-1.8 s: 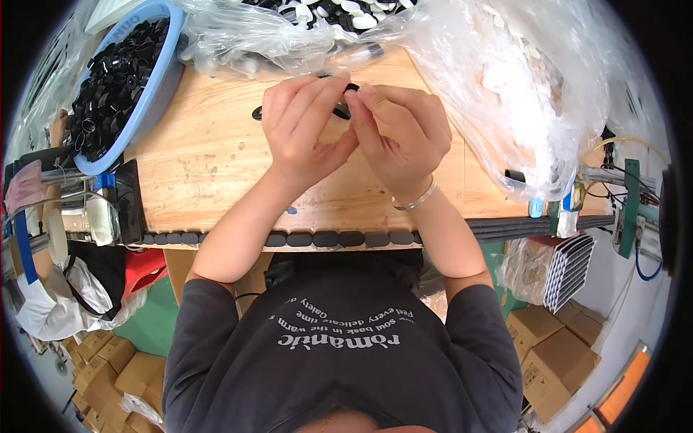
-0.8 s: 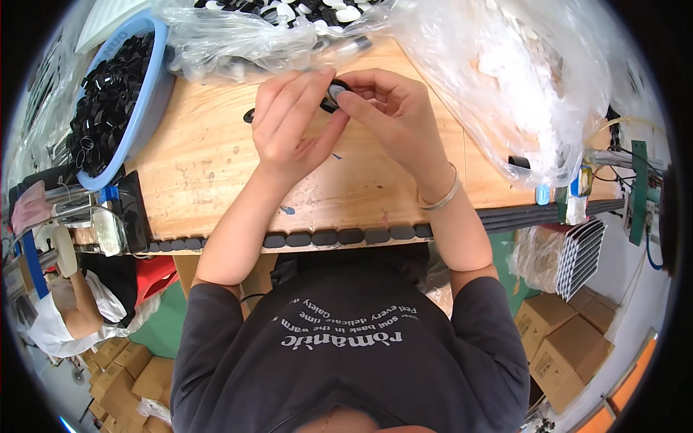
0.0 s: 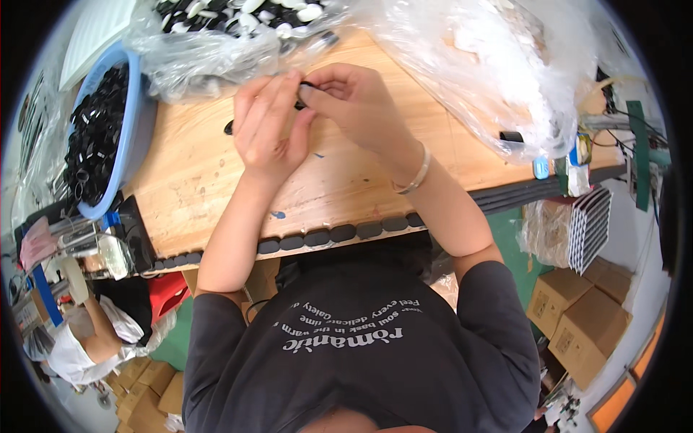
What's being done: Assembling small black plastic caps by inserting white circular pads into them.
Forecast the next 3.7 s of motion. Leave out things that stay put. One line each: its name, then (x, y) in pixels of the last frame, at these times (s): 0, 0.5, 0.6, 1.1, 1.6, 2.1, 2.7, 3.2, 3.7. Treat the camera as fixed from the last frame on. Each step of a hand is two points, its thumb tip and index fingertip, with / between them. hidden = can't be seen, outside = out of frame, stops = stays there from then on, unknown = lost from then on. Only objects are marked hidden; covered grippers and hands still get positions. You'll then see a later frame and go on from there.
black oval plastic cap: (306, 93) (279, 82) (288, 84) (301, 88) (296, 85) (300, 89) (311, 90) (325, 70) (317, 75)
white oval plastic insert: (287, 86) (278, 82) (286, 84) (298, 88) (294, 86) hidden hidden (301, 78) (290, 84)
left hand: (309, 104)/(299, 70) (288, 95)/(268, 60) (295, 97)/(277, 61) (305, 101)/(291, 66) (305, 100)/(288, 67) (302, 102)/(289, 71) (314, 105)/(306, 68) (283, 83)/(290, 85) (284, 87)/(289, 84)
right hand: (301, 91)/(298, 85) (499, 24)/(498, 22) (493, 29)/(494, 27) (466, 23)/(472, 23) (391, 25)/(386, 21) (299, 83)/(300, 80) (315, 88)/(313, 89) (324, 71)/(314, 69) (318, 74)/(308, 74)

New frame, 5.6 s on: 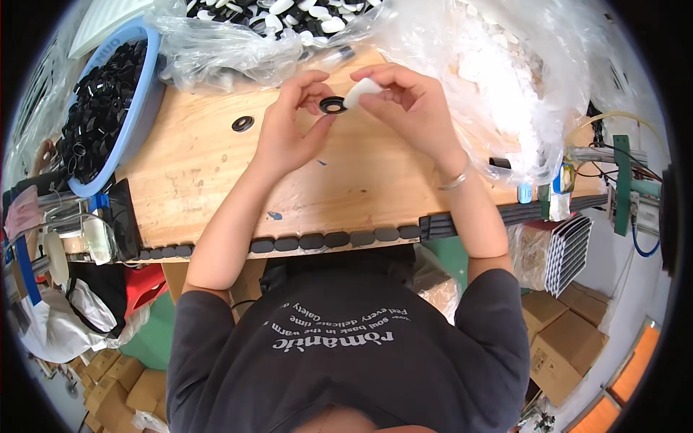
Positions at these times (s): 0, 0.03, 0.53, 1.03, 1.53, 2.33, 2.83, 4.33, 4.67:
black oval plastic cap: (332, 105) (335, 105) (332, 107) (341, 96) (345, 90) (334, 103) (338, 109) (341, 99) (341, 98)
white oval plastic insert: (362, 93) (358, 93) (349, 107) (358, 97) (330, 94) (334, 104) (340, 109) (329, 105) (330, 106)
left hand: (331, 115)/(323, 74) (332, 116)/(326, 74) (329, 118)/(326, 76) (326, 104)/(325, 97) (318, 101)/(316, 93) (330, 117)/(332, 86) (334, 118)/(340, 87) (326, 108)/(325, 110) (323, 108)/(320, 110)
right hand: (367, 95)/(365, 81) (361, 98)/(360, 84) (346, 121)/(337, 105) (346, 106)/(338, 95) (349, 100)/(367, 77) (335, 118)/(343, 105) (348, 111)/(344, 106) (343, 110)/(343, 95) (341, 117)/(340, 103)

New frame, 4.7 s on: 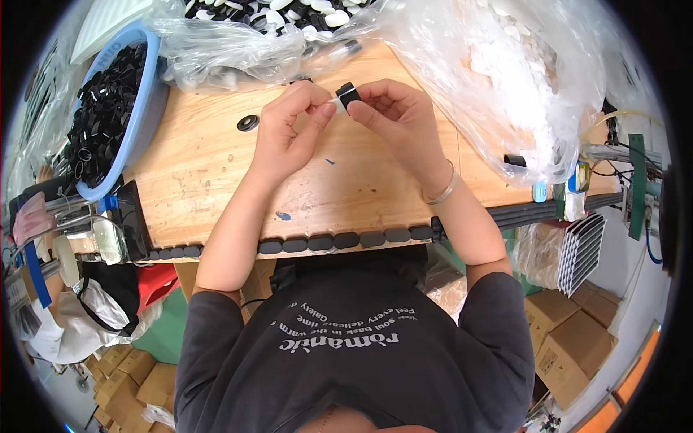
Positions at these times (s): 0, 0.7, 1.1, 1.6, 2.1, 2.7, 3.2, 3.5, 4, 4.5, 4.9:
black oval plastic cap: (348, 95) (344, 106) (341, 112) (347, 104) (326, 92) (333, 99) (334, 98) (338, 101) (339, 99) (345, 106) (343, 106)
white oval plastic insert: (336, 104) (343, 107) (340, 112) (346, 104) (325, 91) (327, 101) (327, 101) (331, 103) (334, 100) (344, 106) (332, 108)
small thin white pad: hidden hidden hidden hidden hidden hidden hidden hidden (523, 80) (351, 106) (346, 103)
left hand: (329, 106)/(325, 108) (335, 114)/(337, 105) (323, 117)/(330, 108) (342, 117)/(343, 87) (329, 107)/(318, 78) (339, 115)/(330, 85) (338, 115)/(332, 81) (340, 118)/(335, 84) (341, 117)/(334, 84) (344, 118)/(343, 89) (346, 121)/(340, 90)
right hand: (348, 115)/(346, 100) (349, 118)/(350, 106) (348, 125)/(350, 114) (348, 118)/(357, 103) (519, 67)/(520, 62) (518, 108)/(517, 97) (520, 104)/(522, 95) (519, 95)/(522, 87) (518, 85)/(518, 79) (367, 106)/(363, 101) (349, 95)/(357, 89)

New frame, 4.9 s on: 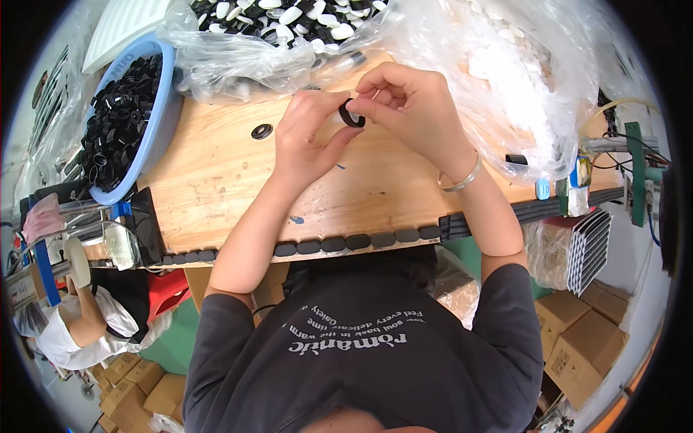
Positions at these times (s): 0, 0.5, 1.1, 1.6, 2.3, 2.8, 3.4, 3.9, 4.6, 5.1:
black oval plastic cap: (351, 113) (349, 113) (347, 112) (344, 114) (338, 102) (338, 100) (342, 100) (344, 103) (336, 98) (341, 106)
white oval plastic insert: (340, 115) (337, 115) (345, 112) (339, 108) (333, 102) (332, 101) (338, 101) (340, 104) (331, 101) (336, 99)
small thin white pad: (353, 109) (349, 111) (347, 111) (342, 107) (336, 102) (338, 100) (342, 100) (344, 103) (337, 98) hidden
left hand: (353, 127)/(347, 98) (354, 129)/(346, 98) (346, 124)/(343, 94) (345, 125)/(344, 97) (340, 116)/(329, 84) (343, 115)/(332, 83) (345, 115)/(336, 84) (347, 119)/(340, 87) (342, 115)/(331, 84) (344, 117)/(336, 90)
right hand: (356, 102)/(362, 96) (355, 106)/(358, 94) (346, 117)/(342, 109) (342, 115)/(337, 107) (497, 61)/(496, 54) (486, 61)/(491, 59) (466, 64)/(474, 64) (485, 61)/(486, 57) (455, 45)/(451, 41) (342, 100)/(342, 101)

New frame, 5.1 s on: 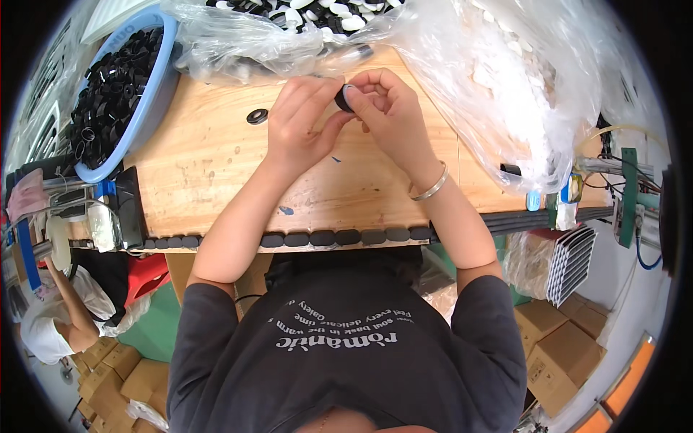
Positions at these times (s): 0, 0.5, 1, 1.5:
black oval plastic cap: (345, 97) (354, 103) (369, 86) (358, 112)
white oval plastic insert: (340, 90) (345, 89) (349, 88) (341, 113)
left hand: (347, 109)/(343, 81) (350, 116)/(353, 87) (333, 94)/(336, 85) (337, 110)/(336, 117)
right hand: (348, 92)/(347, 92) (353, 97)/(350, 106) (371, 88)/(364, 79) (360, 115)/(351, 103)

